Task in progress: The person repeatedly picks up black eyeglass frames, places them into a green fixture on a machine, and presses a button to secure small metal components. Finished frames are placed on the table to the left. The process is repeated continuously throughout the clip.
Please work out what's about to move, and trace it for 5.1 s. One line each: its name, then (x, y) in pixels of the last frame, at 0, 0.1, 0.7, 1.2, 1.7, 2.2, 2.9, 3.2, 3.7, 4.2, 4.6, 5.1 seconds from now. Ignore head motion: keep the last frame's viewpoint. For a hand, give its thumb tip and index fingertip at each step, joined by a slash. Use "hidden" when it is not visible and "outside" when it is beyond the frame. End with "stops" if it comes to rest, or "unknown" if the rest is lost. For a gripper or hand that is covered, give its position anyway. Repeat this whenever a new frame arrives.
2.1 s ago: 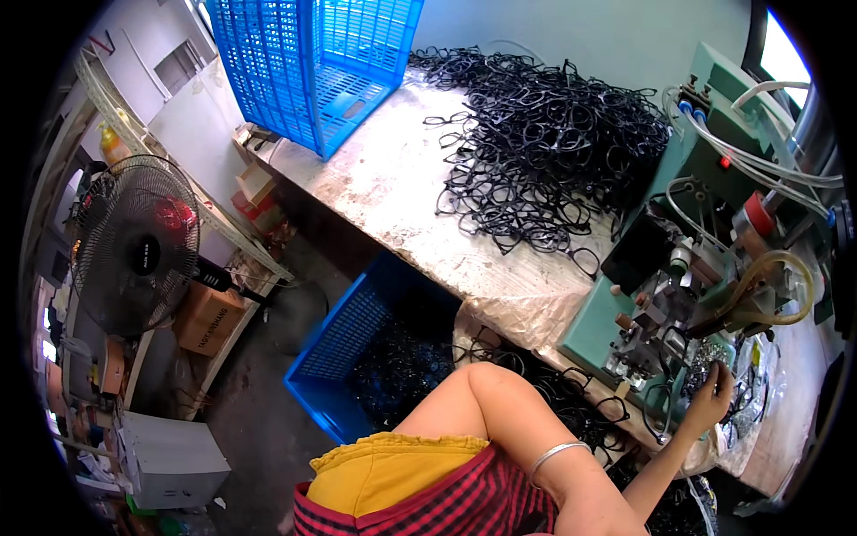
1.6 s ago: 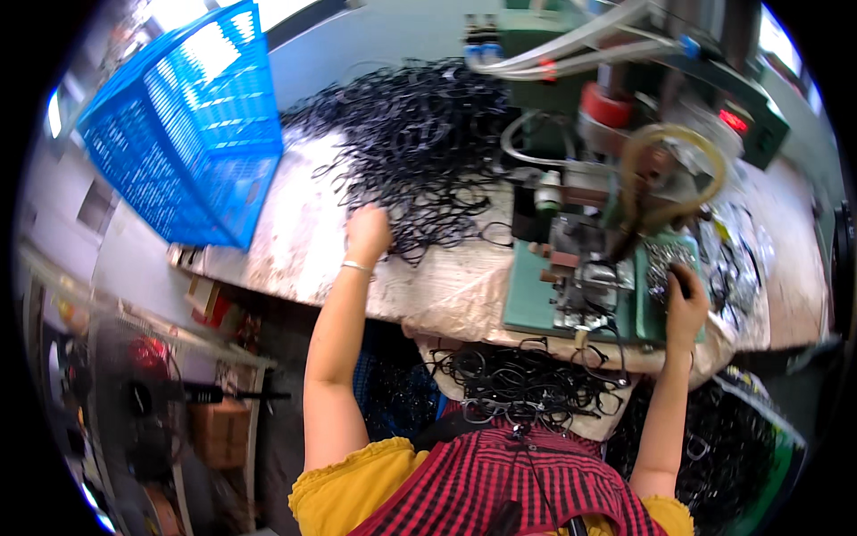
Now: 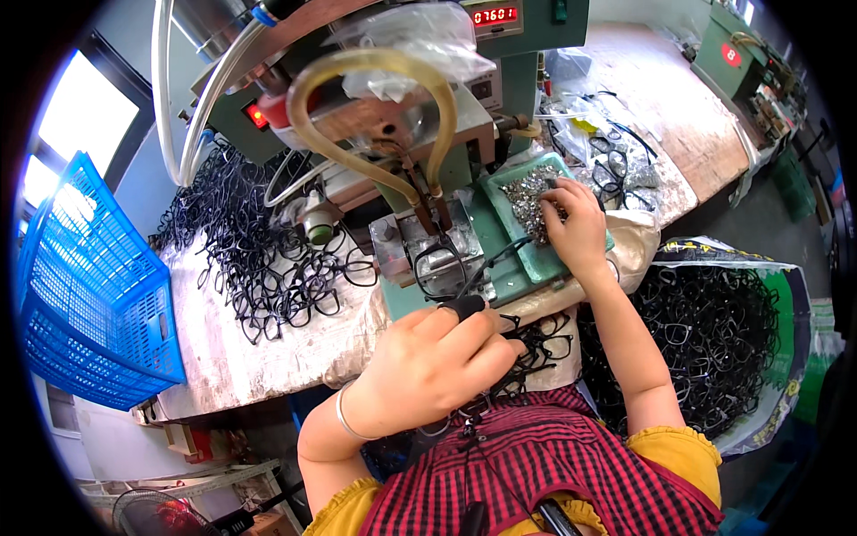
black eyeglass frame: (485, 272) (484, 270) (477, 335) (468, 342) (259, 360) (463, 350) (461, 310) (461, 310) (461, 310) (461, 310) hidden hidden
black eyeglass frame: hidden hidden hidden hidden hidden hidden hidden (333, 288) (335, 264) (294, 279) (354, 288) (458, 301)
left hand: (500, 351)/(479, 350) (507, 360)/(484, 352) (513, 344)/(513, 330) (489, 374)/(495, 374) (280, 344)/(318, 331) (453, 298)/(471, 316) (389, 354)/(402, 351) (291, 314)/(288, 308) (320, 270)/(313, 258) (287, 288)/(290, 274) (365, 291)/(371, 274) (465, 316)/(470, 304)
right hand: (549, 203)/(550, 197) (549, 201)/(548, 193) (539, 200)/(540, 191) (533, 242)/(532, 231) (459, 233)/(468, 192) (506, 223)/(503, 195) (542, 218)/(542, 211) (555, 211)/(557, 203) (561, 197)/(557, 187) (460, 231)/(468, 187) (477, 246)/(474, 194) (524, 222)/(520, 209)

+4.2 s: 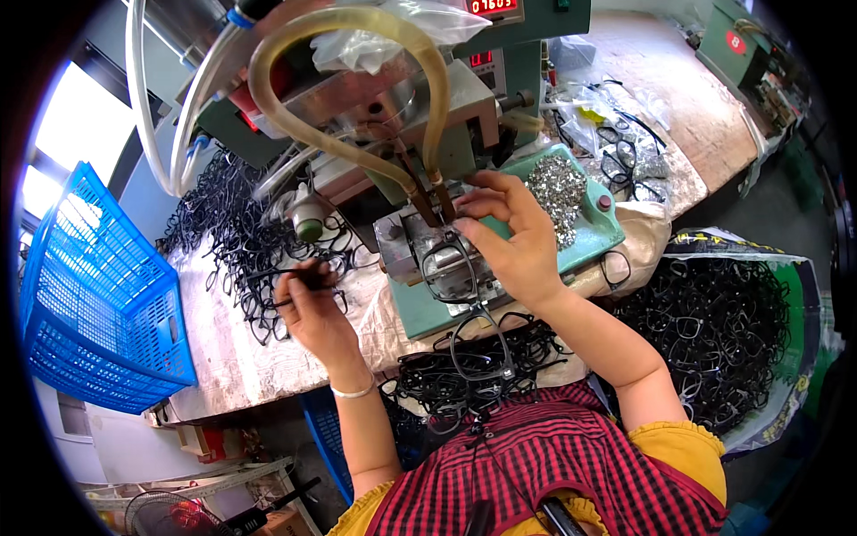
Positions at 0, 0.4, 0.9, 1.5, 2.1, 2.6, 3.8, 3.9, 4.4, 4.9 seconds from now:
black eyeglass frame: (297, 281) (353, 293) (463, 300) (467, 309) (467, 309) (467, 309) hidden hidden hidden hidden
black eyeglass frame: hidden hidden hidden hidden (329, 251) (287, 355) (465, 309) stops
clear eyeglass frame: hidden hidden hidden hidden hidden hidden hidden hidden (337, 205) (302, 237)
left hand: (291, 290)/(293, 277) (365, 295)/(371, 278) (471, 316)/(475, 304) (325, 250)/(321, 249) (346, 253)/(339, 256) (261, 346)/(258, 322) (438, 519)/(435, 511) (407, 531)/(398, 527) (353, 214)/(345, 209) (296, 254)/(297, 247)
right hand: (464, 227)/(471, 182) (481, 243)/(476, 189) (530, 215)/(526, 202) (530, 197)/(528, 185) (521, 232)/(518, 219) (459, 230)/(465, 185) (544, 197)/(542, 186) (543, 197)/(543, 186) (558, 205)/(557, 194) (470, 228)/(476, 187)

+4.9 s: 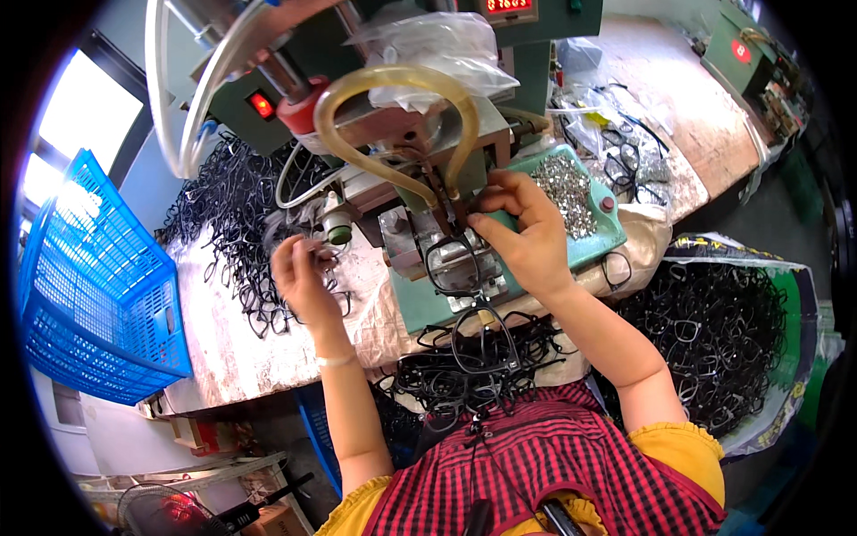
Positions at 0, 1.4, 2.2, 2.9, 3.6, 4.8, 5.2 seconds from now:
clear eyeglass frame: (305, 228) (490, 375) stops
black eyeglass frame: hidden hidden (306, 253) (269, 246) (475, 303) stops
black eyeglass frame: hidden (318, 315) (318, 315) (318, 315) (318, 315) (335, 311) (315, 284)
left hand: (299, 244)/(299, 238) (228, 397)/(226, 382) (302, 246)/(294, 235) (286, 249)/(287, 233) (485, 311)/(491, 292) (336, 322)/(329, 305) (325, 299)/(323, 297)
right hand: (476, 223)/(483, 183) (605, 197)/(602, 188) (567, 232)/(564, 218) (461, 229)/(468, 180) (564, 200)/(569, 192) (515, 218)/(511, 202) (457, 227)/(469, 174)

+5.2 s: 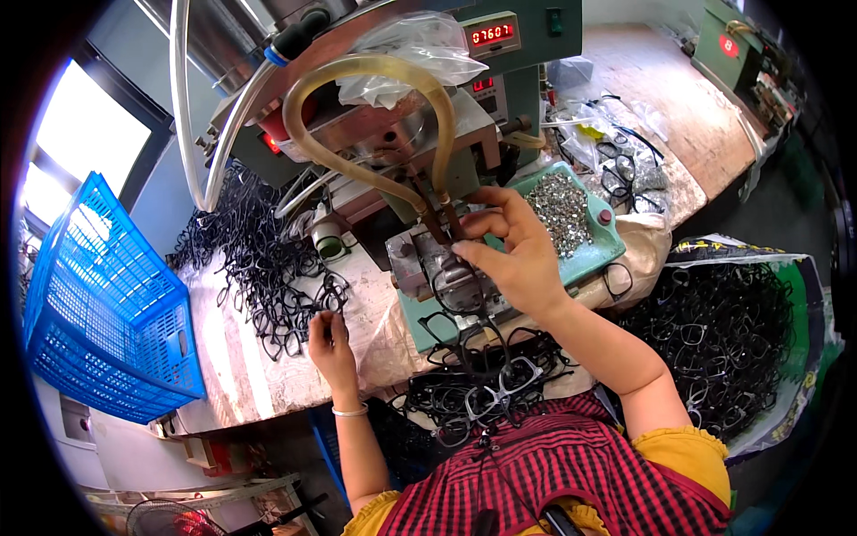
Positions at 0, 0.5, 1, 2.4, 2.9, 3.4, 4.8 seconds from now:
black eyeglass frame: (329, 306) (462, 292) (482, 308) (474, 317) hidden hidden hidden
black eyeglass frame: hidden hidden hidden (283, 308) (319, 307) (454, 331) (479, 321)
left hand: (339, 320)/(337, 318) (483, 333)/(491, 319) (470, 355)/(468, 330) (276, 284)/(278, 277) (321, 321)/(319, 297) (455, 342)/(457, 327) (471, 332)/(485, 315)
right hand: (461, 248)/(470, 197) (555, 222)/(559, 197) (575, 203)/(577, 189) (471, 242)/(483, 192) (465, 244)/(479, 190) (477, 279)/(468, 206) (574, 251)/(581, 232)

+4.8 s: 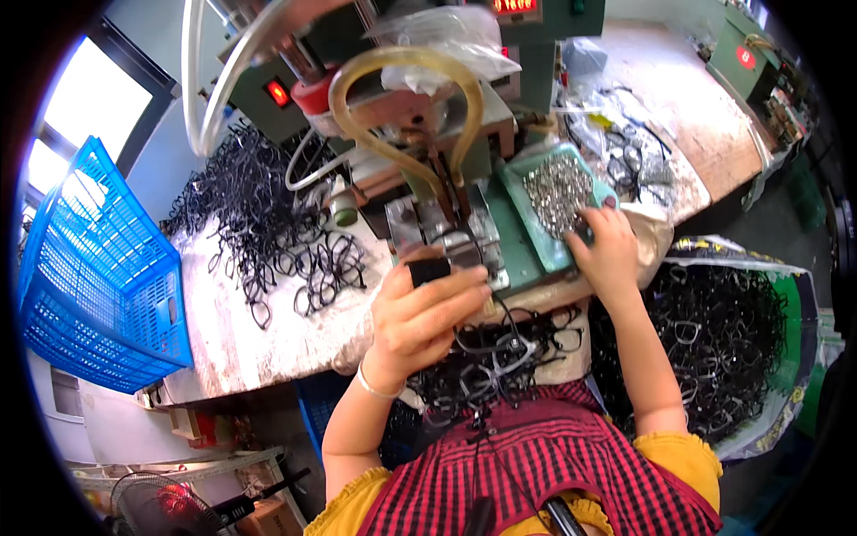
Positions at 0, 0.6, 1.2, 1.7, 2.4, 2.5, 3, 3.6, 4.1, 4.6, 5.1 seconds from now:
clear eyeglass frame: (494, 366) (425, 358) hidden hidden hidden hidden hidden hidden hidden hidden hidden
black eyeglass frame: hidden hidden (309, 261) (305, 289) (478, 287) (476, 289) (477, 290) (477, 290) (477, 290) hidden hidden
black eyeglass frame: hidden hidden hidden hidden hidden hidden hidden (288, 238) (296, 277) (315, 258) (330, 229)
bunch of black eyeglass frames: (493, 364) (455, 375) (448, 372) stops
left hand: (467, 306)/(484, 288) (479, 405)/(467, 379) (307, 264)/(299, 246) (288, 271)/(314, 247) (483, 301)/(490, 286) (485, 304)/(490, 287) (266, 286)/(260, 279) (285, 214)/(282, 231) (255, 280)/(289, 273) (245, 260)/(292, 257) (343, 214)/(341, 236)
right hand: (575, 233)/(583, 215) (570, 196)/(567, 186) (534, 220)/(528, 203) (468, 215)/(478, 163) (566, 233)/(574, 210) (559, 214)/(567, 204) (558, 195)/(556, 188) (567, 195)/(567, 189) (530, 181)/(528, 173) (459, 219)/(473, 173) (473, 225)/(486, 167)

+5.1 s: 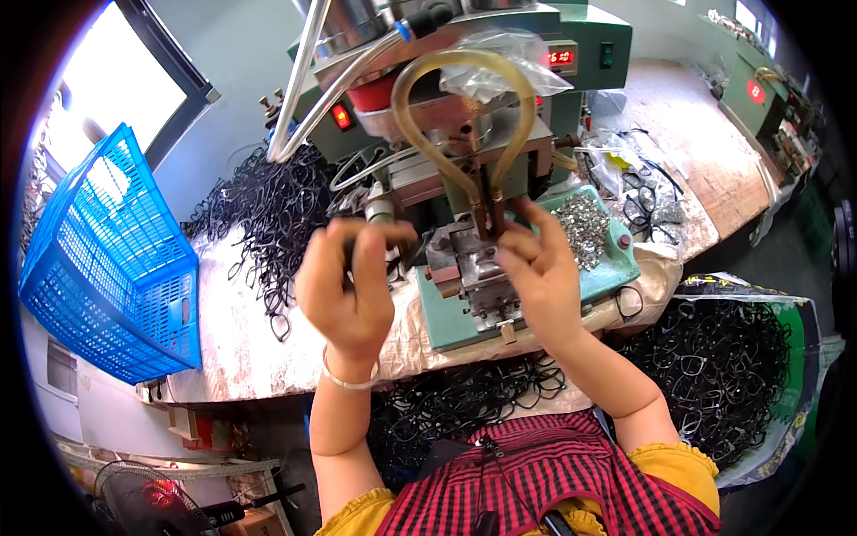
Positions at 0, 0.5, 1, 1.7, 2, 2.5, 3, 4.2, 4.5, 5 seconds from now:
black eyeglass frame: (375, 252) (497, 310) (499, 320) (499, 320) (499, 320) (499, 320) hidden hidden hidden hidden
black eyeglass frame: hidden hidden hidden (353, 278) (344, 272) (330, 253) (498, 317) (496, 319) (496, 319) hidden
black eyeglass frame: hidden hidden hidden hidden hidden hidden (375, 298) (340, 316) (354, 305) (356, 260)
left hand: (393, 239)/(387, 259) (538, 358)/(508, 355) outside/(521, 534) (370, 276)/(363, 272) (347, 259)/(343, 264) (341, 271)/(345, 243) (499, 329)/(508, 315) (353, 326)/(346, 330) (336, 291)/(342, 304) (355, 248)/(356, 257)
right hand: (499, 258)/(513, 205) (604, 240)/(611, 219) (575, 240)/(576, 234) (585, 241)/(586, 232) (549, 254)/(549, 238) (491, 254)/(500, 210) (603, 232)/(607, 210) (615, 269)/(616, 260) (524, 248)/(525, 238) (492, 254)/(505, 212)

